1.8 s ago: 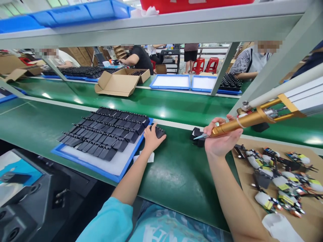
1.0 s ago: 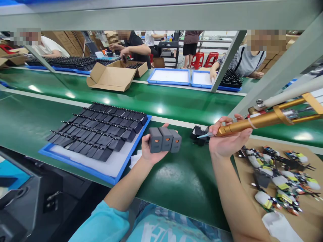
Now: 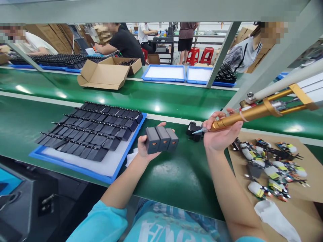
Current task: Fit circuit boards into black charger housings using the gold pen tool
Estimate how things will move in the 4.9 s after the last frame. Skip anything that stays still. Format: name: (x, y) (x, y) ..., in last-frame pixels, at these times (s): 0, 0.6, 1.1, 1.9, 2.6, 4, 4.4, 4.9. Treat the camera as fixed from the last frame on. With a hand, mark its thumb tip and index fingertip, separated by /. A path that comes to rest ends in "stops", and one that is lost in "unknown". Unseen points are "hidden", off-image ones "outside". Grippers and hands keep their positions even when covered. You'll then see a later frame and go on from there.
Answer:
gold pen tool: (250, 114) (250, 114) (270, 123) (280, 130) (276, 132) (280, 132) (279, 131) (274, 133)
black charger: (152, 140) (155, 142) (166, 139) (162, 139) (153, 143) (160, 141) (156, 140) (155, 142)
black charger: (163, 138) (165, 140) (171, 144) (173, 146) stops
black charger: (172, 140) (173, 139) (175, 149) (178, 152) stops
left hand: (146, 134)/(164, 123) (150, 139)/(166, 123) (172, 148)/(173, 130) (167, 147)/(169, 132) (160, 150)/(156, 131) (161, 143)/(161, 137) (158, 142)/(157, 132) (155, 140)/(147, 123)
right hand: (243, 120)/(229, 110) (243, 120)/(230, 111) (243, 127)/(244, 120) (235, 144)/(256, 136) (235, 145)/(257, 136) (235, 146)/(258, 136) (234, 145)/(257, 136) (232, 145)/(255, 136)

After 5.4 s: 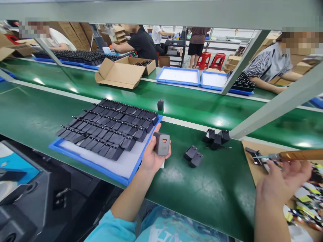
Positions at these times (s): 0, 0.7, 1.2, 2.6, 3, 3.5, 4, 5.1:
black charger: (162, 144) (157, 139) (161, 140) (189, 150) (184, 151) (179, 156) (124, 163) (102, 166)
black charger: (190, 153) (190, 153) (190, 153) (195, 157) (190, 158) (187, 162) (151, 155) hidden
black charger: (196, 159) (196, 159) (196, 159) (202, 163) (195, 164) (192, 167) (156, 157) hidden
black charger: (160, 106) (160, 106) (157, 105) (194, 136) stops
left hand: (156, 135)/(160, 123) (150, 131)/(156, 128) (155, 131)/(158, 130) (196, 167)/(192, 144) (196, 168)/(191, 147) (179, 169)/(185, 153) (126, 169)/(128, 153) (108, 166)/(103, 160)

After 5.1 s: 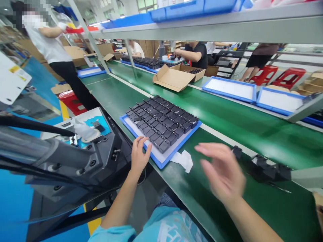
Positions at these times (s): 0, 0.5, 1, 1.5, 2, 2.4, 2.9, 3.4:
blue tray of black chargers: (160, 126) (160, 126) (160, 126) (165, 130) (151, 112) (133, 98) (127, 90) (127, 90)
left hand: (151, 145)/(149, 139) (143, 138)/(143, 136) (137, 133)/(137, 126) (136, 133)/(133, 122) (123, 128)/(119, 125) (132, 127)/(130, 123) (132, 127)/(131, 124) (139, 127)/(140, 123)

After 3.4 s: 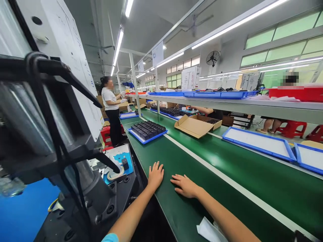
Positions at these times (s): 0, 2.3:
left hand: (162, 169)/(162, 165) (219, 180)/(220, 178)

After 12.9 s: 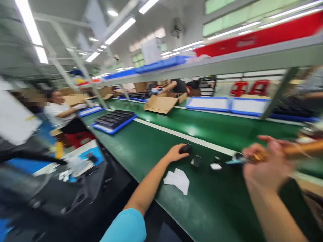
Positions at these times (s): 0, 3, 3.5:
black charger: (186, 149) (213, 169) (208, 162)
left hand: (190, 156)/(189, 146) (216, 172)/(221, 163) (215, 168)/(214, 158)

